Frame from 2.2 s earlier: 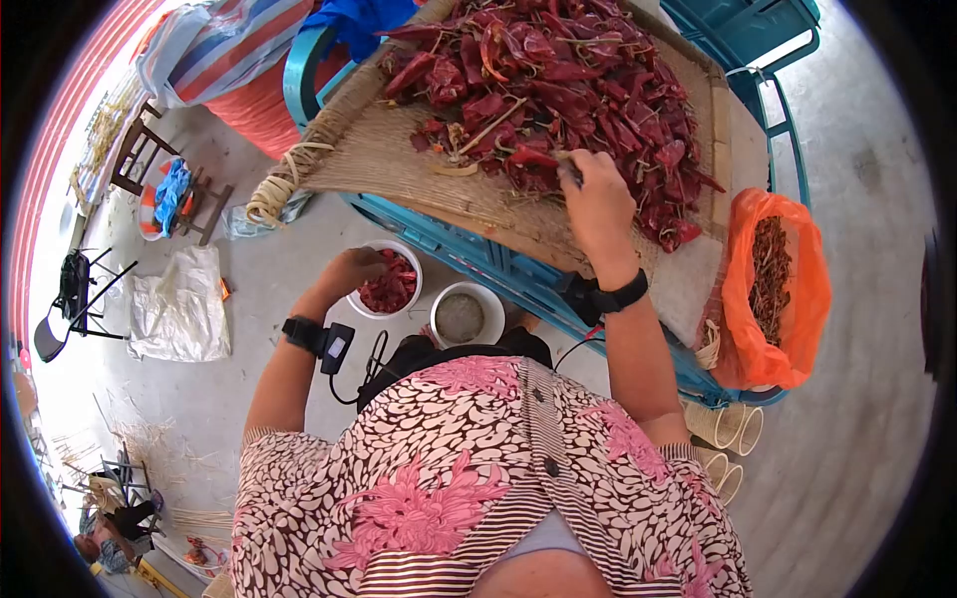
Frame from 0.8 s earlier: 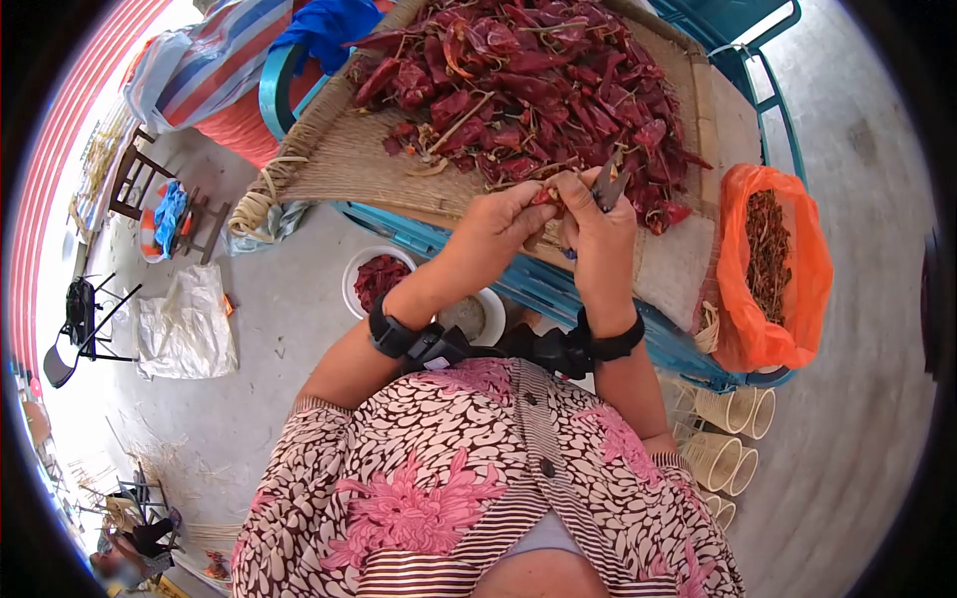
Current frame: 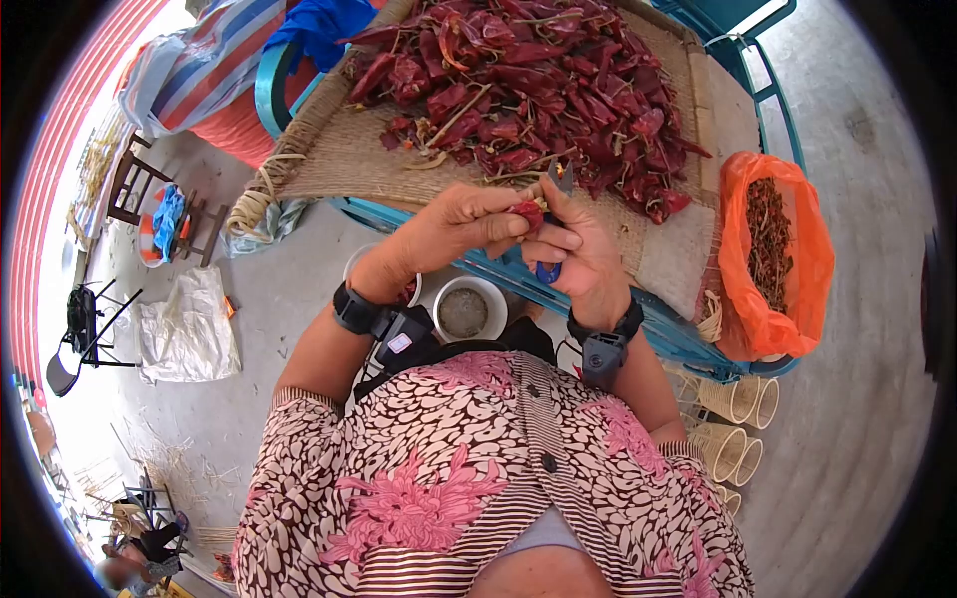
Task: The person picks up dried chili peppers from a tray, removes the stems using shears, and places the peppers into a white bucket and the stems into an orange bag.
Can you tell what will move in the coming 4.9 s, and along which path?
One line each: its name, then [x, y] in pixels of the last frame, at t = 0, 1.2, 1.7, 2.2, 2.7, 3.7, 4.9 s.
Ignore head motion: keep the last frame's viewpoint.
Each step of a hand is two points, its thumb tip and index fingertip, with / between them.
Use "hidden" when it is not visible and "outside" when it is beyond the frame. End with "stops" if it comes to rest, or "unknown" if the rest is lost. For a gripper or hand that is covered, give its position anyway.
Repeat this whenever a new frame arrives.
small blue-handled shears: [556, 209] [556, 216] [696, 228] [683, 242] [634, 188] [668, 201] [706, 209]
dried red chili pepper: [525, 215] [528, 229] [459, 269] hidden hidden hidden hidden
dried red chili pepper: hidden hidden hidden hidden hidden [635, 185] [676, 210]
left hand: [528, 218]/[527, 234] [530, 226]/[535, 237] [457, 275]/[471, 264] [367, 261]/[363, 248] [445, 314]/[457, 297] [636, 199]/[637, 164] [674, 207]/[676, 198]
right hand: [555, 181]/[541, 189] [544, 185]/[537, 193] [736, 188]/[722, 181] [707, 197]/[694, 193] [629, 190]/[626, 160] [673, 216]/[678, 191] [692, 197]/[706, 183]

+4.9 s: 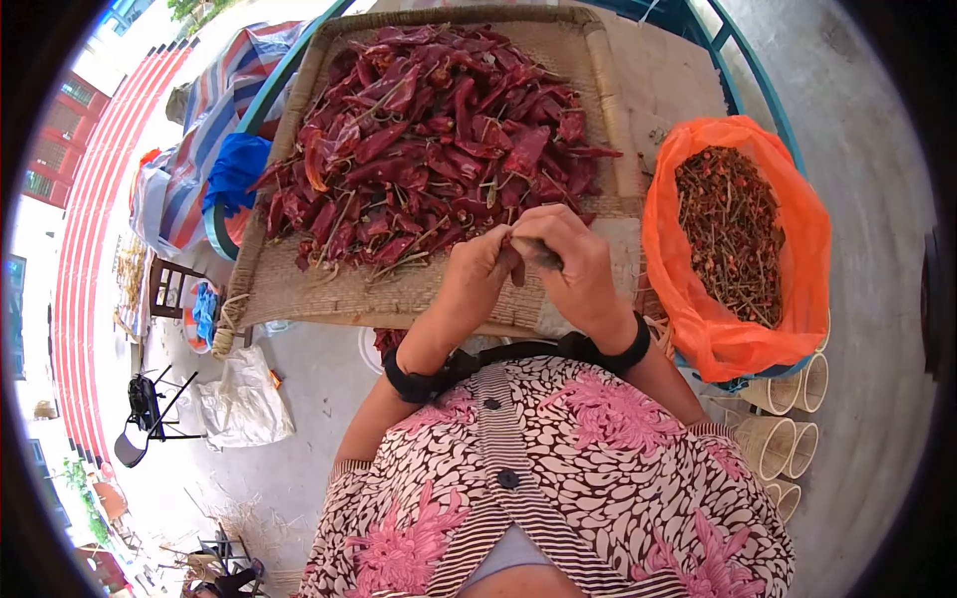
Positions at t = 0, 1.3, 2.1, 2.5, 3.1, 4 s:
small blue-handled shears: [540, 254] [514, 224] [566, 191] [495, 184] [549, 140] [469, 223]
dried red chili pepper: [514, 263] [493, 274] hidden hidden hidden hidden
plump bright red chili pepper: hidden hidden hidden hidden [514, 157] [424, 246]
left hand: [526, 254]/[529, 243] [495, 281]/[505, 284] [376, 367]/[383, 357] [360, 341]/[357, 331] [350, 384]/[359, 374] [447, 263]/[428, 209]
right hand: [523, 245]/[525, 228] [491, 220]/[489, 232] [547, 189]/[546, 176] [503, 190]/[489, 173] [518, 137]/[530, 133] [434, 222]/[436, 218]

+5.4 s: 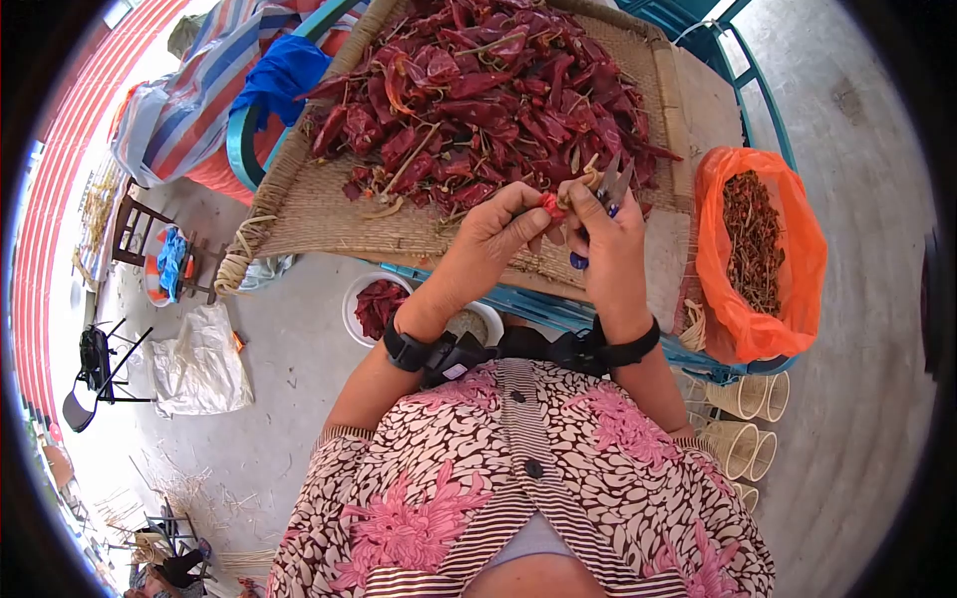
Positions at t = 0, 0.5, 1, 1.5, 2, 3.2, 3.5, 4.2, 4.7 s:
small blue-handled shears: [607, 197] [755, 244] [570, 217] [552, 217] [604, 210] [551, 216] [557, 210] [558, 219] [603, 231]
plump bright red chili pepper: [549, 205] [521, 194] [501, 190] [510, 205] [528, 227] [525, 209] [516, 197] [519, 210] [529, 232]
left hand: [545, 213]/[555, 214] [513, 204]/[531, 180] [496, 202]/[496, 180] [504, 216]/[505, 197] [520, 234]/[516, 222] [514, 216]/[514, 199] [522, 208]/[514, 185] [517, 214]/[518, 208] [527, 235]/[533, 232]
right hand: [580, 187]/[578, 190] [790, 224]/[782, 215] [547, 237]/[558, 205] [538, 229]/[553, 204] [613, 176]/[579, 203] [543, 222]/[540, 224] [543, 215]/[546, 218] [538, 228]/[552, 208] [590, 188]/[573, 209]

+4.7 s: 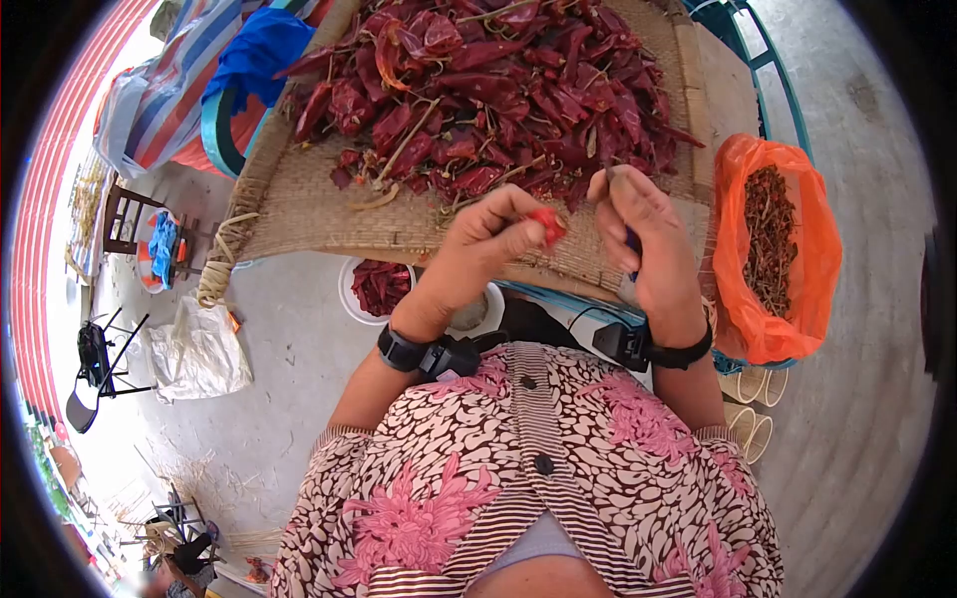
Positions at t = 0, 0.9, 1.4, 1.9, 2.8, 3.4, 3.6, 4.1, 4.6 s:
small blue-handled shears: [628, 232] [622, 233] [620, 233] [563, 252] [513, 260] [514, 258] [543, 251] [564, 270] [544, 266]
plump bright red chili pepper: [546, 226] [550, 240] [520, 232] [453, 279] [454, 256] [483, 261] [514, 278] [486, 262] [492, 254]
left hand: [544, 231]/[549, 225] [543, 242]/[548, 233] [515, 241]/[519, 221] [440, 283]/[453, 271] [441, 260]/[443, 246] [476, 265]/[484, 257] [506, 283]/[514, 271] [473, 251]/[496, 243] [503, 268]/[507, 242]
right hand: [617, 183]/[595, 204] [576, 227]/[565, 245] [616, 194]/[602, 201] [538, 267]/[542, 229] [496, 278]/[501, 238] [507, 271]/[510, 238] [513, 268]/[523, 230] [516, 262]/[512, 236] [518, 258]/[517, 231]

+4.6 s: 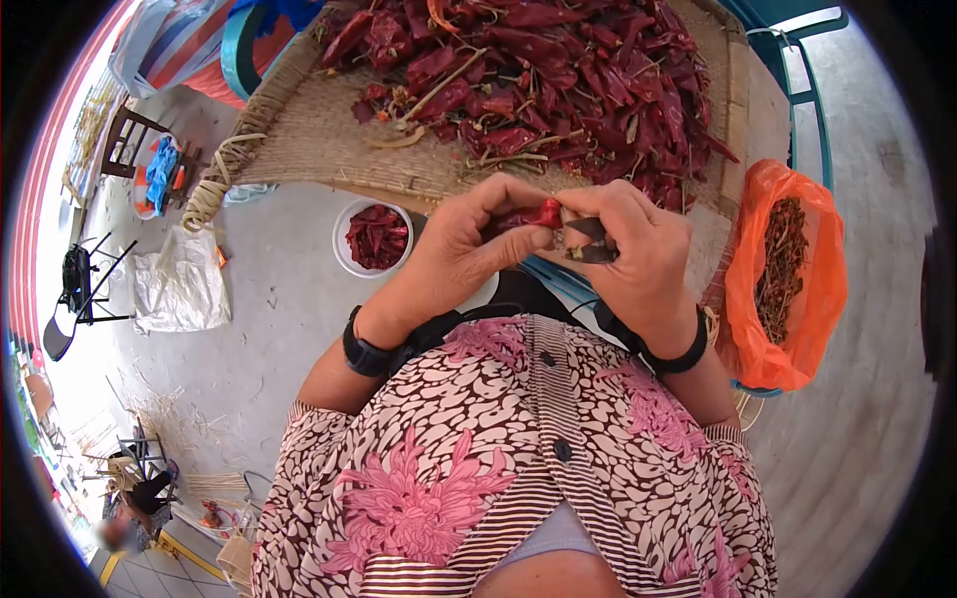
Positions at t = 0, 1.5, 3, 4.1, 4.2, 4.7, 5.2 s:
small blue-handled shears: [589, 241] [568, 235] [508, 258] [616, 184] [620, 185] [581, 204] [598, 165]
plump bright red chili pepper: [535, 217] [503, 255] [477, 230] [381, 239] hidden hidden hidden
left hand: [546, 234]/[551, 208] [495, 257]/[497, 220] [476, 245]/[463, 236] [367, 249]/[366, 228] [386, 256]/[387, 240] [425, 115]/[429, 92] [414, 96]/[448, 98]
right hand: [561, 227]/[569, 197] [533, 250]/[524, 250] [501, 248]/[499, 222] [605, 182]/[614, 176] [604, 182]/[617, 177] [569, 207]/[581, 196] [565, 152]/[567, 148]

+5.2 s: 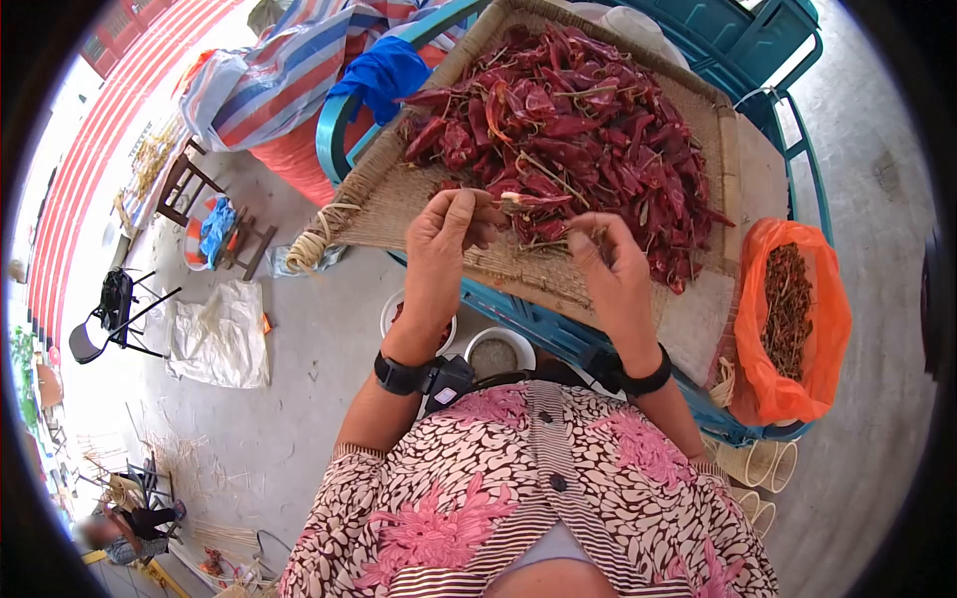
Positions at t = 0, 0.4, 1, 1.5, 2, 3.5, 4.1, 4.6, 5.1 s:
small blue-handled shears: [601, 244] [606, 238] [584, 270] [582, 297] [597, 263] [751, 309] [656, 224] [706, 247] [685, 255]
slender dark red chili pepper: [534, 200] [555, 234] [548, 250] [540, 259] [548, 280] hidden hidden hidden hidden
left hand: [466, 194]/[489, 197] [518, 225]/[512, 194] [545, 256]/[545, 228] [549, 273]/[548, 270] [549, 295]/[555, 289] [402, 329]/[403, 318] [386, 324]/[382, 310] [434, 324]/[436, 311] [417, 326]/[419, 317]
right hand: [575, 236]/[578, 233] [580, 225]/[571, 226] [547, 262]/[558, 239] [559, 269]/[559, 256] [571, 257]/[565, 266] [784, 272]/[775, 270] [650, 227]/[656, 214] [690, 234]/[692, 229] [665, 239]/[666, 237]

